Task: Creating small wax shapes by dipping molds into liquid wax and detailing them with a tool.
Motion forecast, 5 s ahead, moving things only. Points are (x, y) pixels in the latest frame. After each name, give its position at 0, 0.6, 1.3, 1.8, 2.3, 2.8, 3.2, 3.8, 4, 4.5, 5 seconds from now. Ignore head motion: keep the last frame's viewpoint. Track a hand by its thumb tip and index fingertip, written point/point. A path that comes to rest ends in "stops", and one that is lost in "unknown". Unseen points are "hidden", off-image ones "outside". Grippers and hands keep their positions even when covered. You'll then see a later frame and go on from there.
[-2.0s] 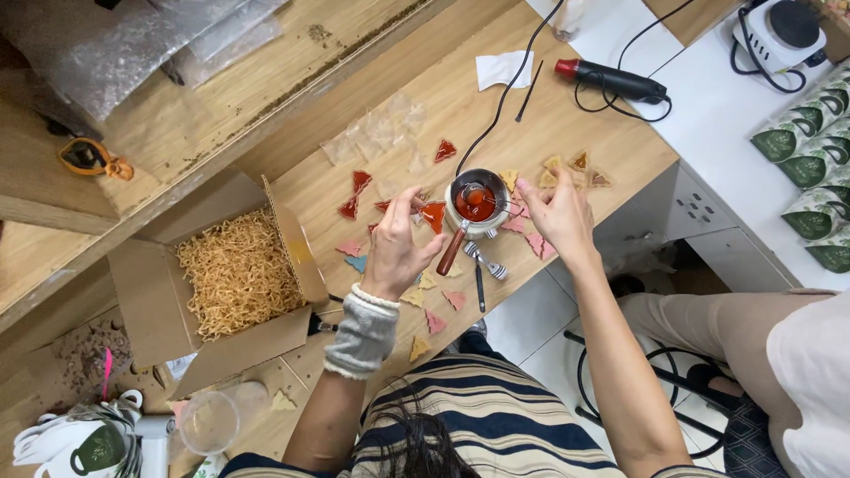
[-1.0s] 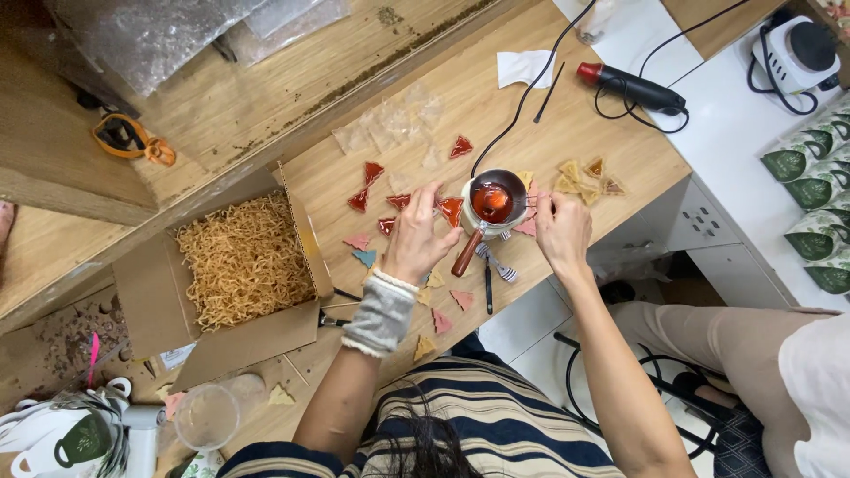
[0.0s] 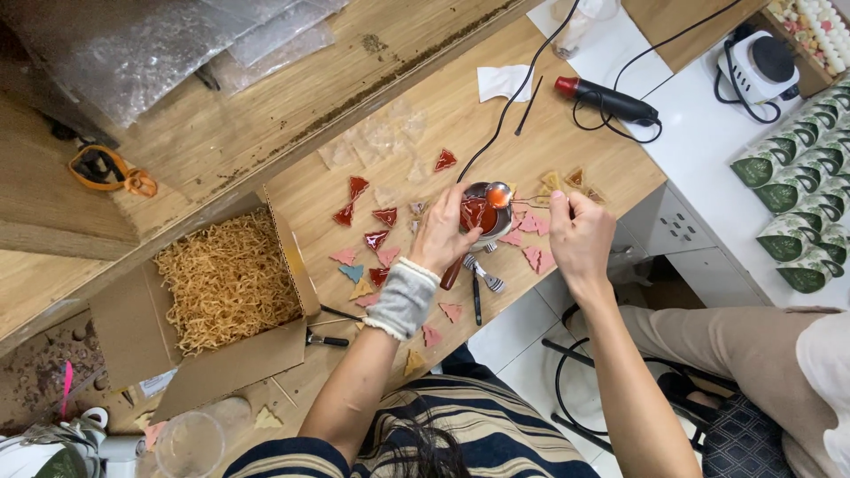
triangular mold filled with red wax: (474, 211) (386, 229) (421, 249) stops
small wire-handled metal spoon: (518, 199) (496, 218) (496, 222) (494, 228) (500, 222) (499, 221) (492, 213) (494, 199) stops
black tweezers: (477, 297) (477, 297) (477, 297) (477, 297) (477, 297) (477, 297) (477, 297) (477, 297) (481, 283) (521, 216) (493, 203)
left hand: (477, 230)/(465, 183) (400, 244)/(375, 212) (430, 265)/(415, 236) (371, 293)/(368, 299) (340, 345)/(331, 338) (386, 306)/(382, 298) (393, 310)/(387, 299) (385, 317)/(379, 309) (391, 323)/(385, 312) (385, 287)/(382, 279) (391, 237)/(388, 230)
right hand: (556, 190)/(558, 219) (534, 212)/(535, 232) (535, 218)/(536, 244) (532, 214)/(532, 240) (533, 211)/(530, 228) (510, 221)/(522, 232) (510, 212)/(517, 220) (491, 291)/(505, 293) (475, 295)/(487, 292) (526, 219)/(525, 211) (501, 212)/(500, 212)

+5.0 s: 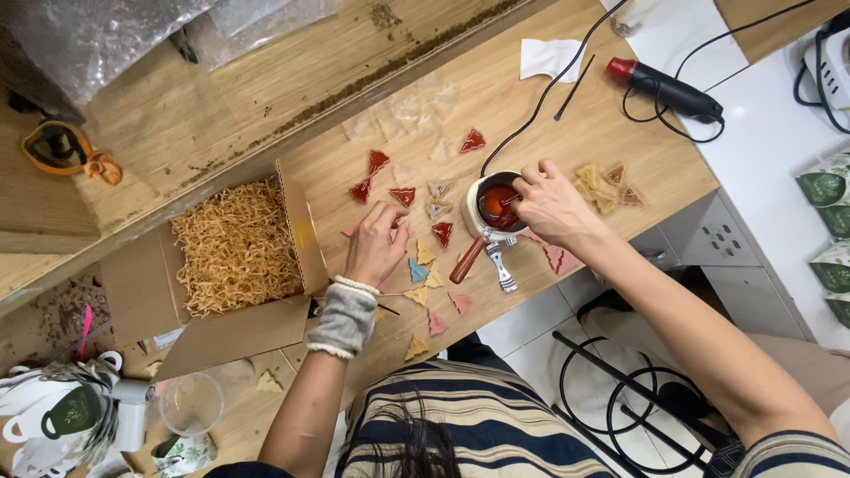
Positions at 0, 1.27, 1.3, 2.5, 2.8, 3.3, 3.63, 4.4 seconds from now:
black tweezers: (518, 200) (528, 189) (529, 190) (526, 221) (538, 227) (617, 207) (600, 177) (534, 191)
clear triangular plastic mold: hidden hidden hidden (501, 215) (497, 217) (478, 208) (434, 219) (431, 232)
left hand: (407, 223)/(404, 214) (448, 164)/(430, 140) (447, 163)/(430, 140) (505, 232)/(502, 180) (501, 234)/(494, 181) (476, 227)/(462, 176) (436, 234)/(417, 195) (431, 245)/(415, 206)
right hand: (526, 210)/(526, 210) (531, 220)/(537, 217) (530, 222)/(535, 218) (536, 230)/(536, 218) (548, 235)/(546, 218) (621, 212)/(623, 200) (589, 181)/(580, 178) (530, 190)/(536, 194)

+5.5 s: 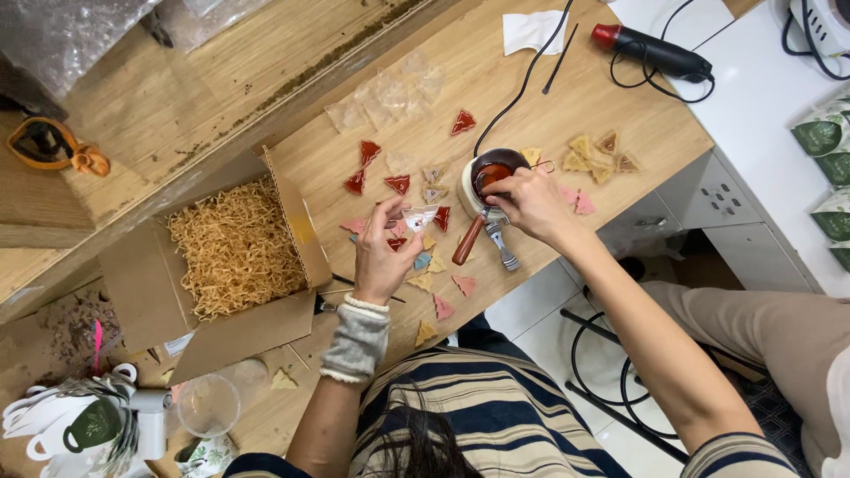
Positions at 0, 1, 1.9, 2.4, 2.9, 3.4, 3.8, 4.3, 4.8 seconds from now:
black tweezers: (499, 195) (525, 186) (499, 194) (513, 191) (560, 172) (533, 192) (514, 194) (527, 183) (582, 155)
clear triangular plastic mold: (417, 219) (411, 224) (415, 240) (430, 231) (437, 223) (443, 224) (434, 231) stops
left hand: (420, 233)/(399, 197) (414, 237)/(391, 203) (422, 253)/(394, 222) (434, 245)/(408, 212) (441, 239)/(417, 201) (444, 240)/(423, 201) (438, 245)/(413, 209) stops
right hand: (490, 200)/(486, 190) (510, 195)/(509, 186) (496, 199)/(488, 191) (500, 199)/(496, 190) (559, 170)/(552, 163) (526, 198)/(522, 182) (509, 202)/(500, 190) (513, 187)/(510, 178) (567, 148)/(570, 141)

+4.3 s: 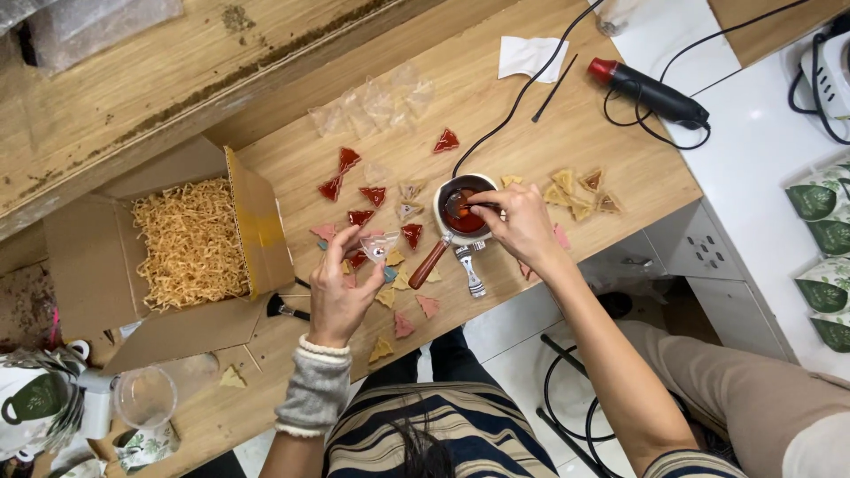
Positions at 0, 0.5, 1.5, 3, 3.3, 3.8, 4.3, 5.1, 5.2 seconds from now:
black tweezers: (489, 207) (542, 187) (473, 215) (486, 201) (485, 200) (492, 203) (428, 194) (129, 366) (137, 364)
clear triangular plastic mold: (377, 247) (373, 251) (354, 253) (357, 233) (360, 232) (350, 235) (282, 301) outside outside
left hand: (381, 264)/(355, 226) (377, 267)/(350, 227) (355, 270)/(332, 228) (362, 248)/(340, 206) (361, 249)/(339, 207) (354, 253)/(331, 211) (294, 320)/(246, 286) outside outside
right hand: (473, 210)/(472, 200) (526, 178)/(533, 169) (461, 212)/(476, 212) (470, 197)/(476, 190) (470, 195)/(476, 191) (490, 196)/(485, 196) (434, 190)/(426, 191) (124, 364)/(136, 367) (134, 362)/(145, 365)

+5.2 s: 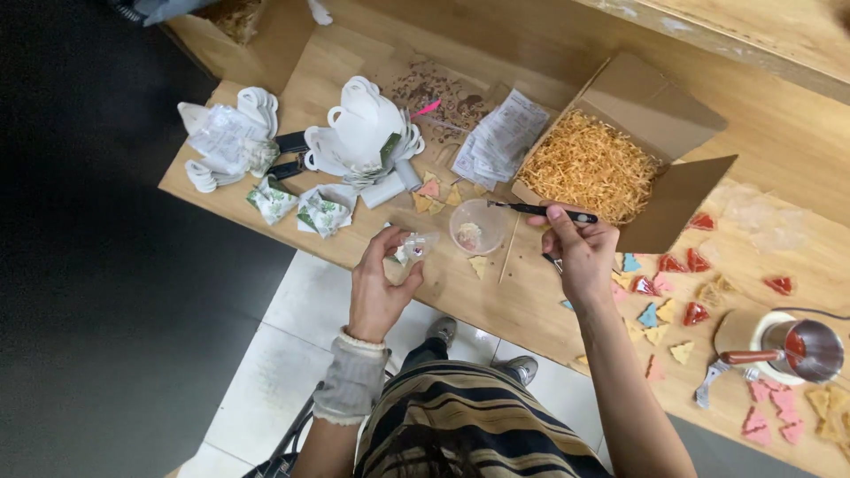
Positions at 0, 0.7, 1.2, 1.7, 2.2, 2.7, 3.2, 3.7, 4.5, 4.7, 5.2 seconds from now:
black tweezers: (546, 211) (700, 369) (737, 461) (776, 414) outside outside outside outside (775, 355) (764, 353) (788, 361)
clear triangular plastic mold: (416, 246) (598, 287) (655, 336) (669, 321) (770, 326) outside outside outside (827, 322) (827, 315) (826, 309)
left hand: (419, 266)/(395, 225) (549, 295)/(563, 250) (587, 332)/(610, 290) (597, 322)/(614, 276) (664, 322)/(687, 276) (802, 352)/(828, 308) (795, 333)/(813, 289) (753, 331)/(770, 289) (718, 322)/(737, 281) stops
right hand: (554, 209)/(542, 216) (718, 377)/(703, 362) (756, 476)/(740, 455) (794, 421)/(766, 405) outside outside outside outside (765, 345)/(771, 347) (753, 341)/(758, 342) (783, 351)/(784, 355)

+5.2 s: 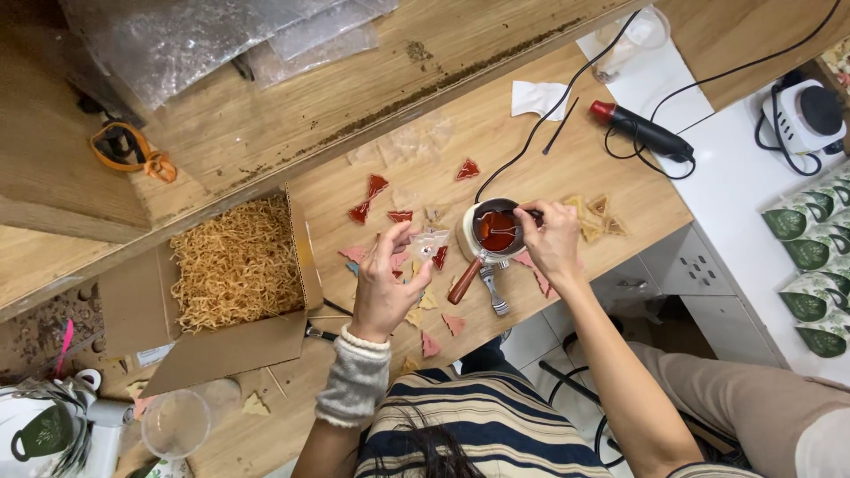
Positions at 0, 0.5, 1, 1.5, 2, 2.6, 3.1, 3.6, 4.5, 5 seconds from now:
black tweezers: (527, 214) (547, 214) (514, 225) (524, 229) (530, 225) (548, 217) (523, 223) (508, 235) (511, 239) (551, 232)
clear triangular plastic mold: (428, 246) (397, 250) (379, 296) (346, 240) (341, 230) stops
clear triangular plastic mold: hidden hidden (404, 192) (404, 192) (404, 192) (413, 191) (475, 222) (462, 232) (469, 238) (458, 230)
left hand: (430, 264)/(407, 222) (406, 265)/(382, 233) (391, 307)/(376, 279) (361, 241)/(339, 226) (395, 200)/(394, 181) (418, 198)/(415, 176) (466, 235)/(468, 177) (460, 243)/(454, 182) (474, 249)/(463, 182) (460, 236)/(449, 182)
right hand: (517, 210)/(522, 210) (549, 209)/(549, 211) (509, 227)/(513, 226) (522, 225)/(526, 224) (533, 220)/(533, 220) (554, 214)/(549, 215) (528, 215)/(522, 216) (503, 234)/(505, 229) (508, 245)/(513, 233) (552, 238)/(555, 227)

